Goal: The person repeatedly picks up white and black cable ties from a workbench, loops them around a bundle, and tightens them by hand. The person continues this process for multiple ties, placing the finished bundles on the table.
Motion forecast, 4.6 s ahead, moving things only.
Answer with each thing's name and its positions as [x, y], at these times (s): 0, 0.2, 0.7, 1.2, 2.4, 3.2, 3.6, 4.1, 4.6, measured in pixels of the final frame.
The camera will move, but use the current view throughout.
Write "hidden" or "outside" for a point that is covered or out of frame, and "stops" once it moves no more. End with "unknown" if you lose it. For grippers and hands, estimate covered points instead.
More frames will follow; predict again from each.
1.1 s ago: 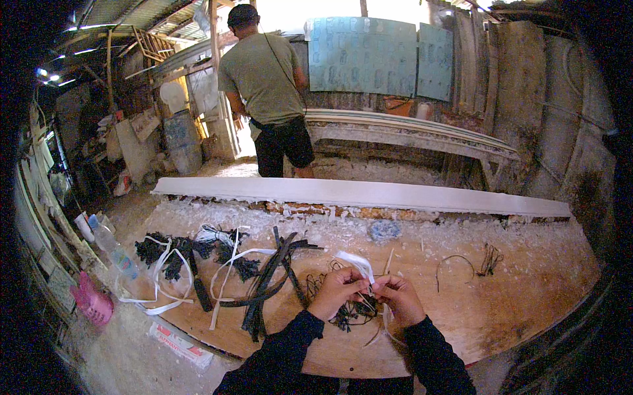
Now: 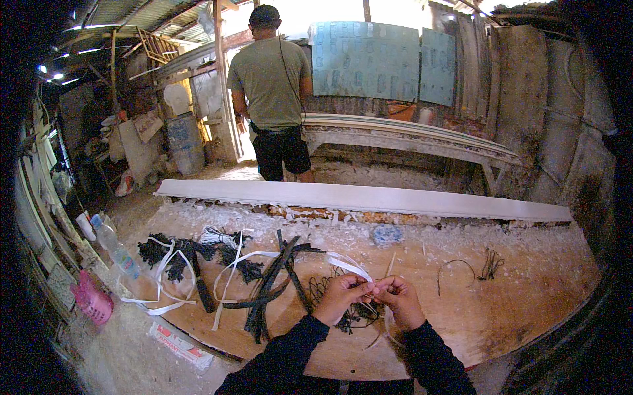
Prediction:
white cable tie bundle: [362, 274] [361, 272] [359, 270] [361, 269] [352, 285] [367, 273] [365, 274] [368, 277] [374, 276]

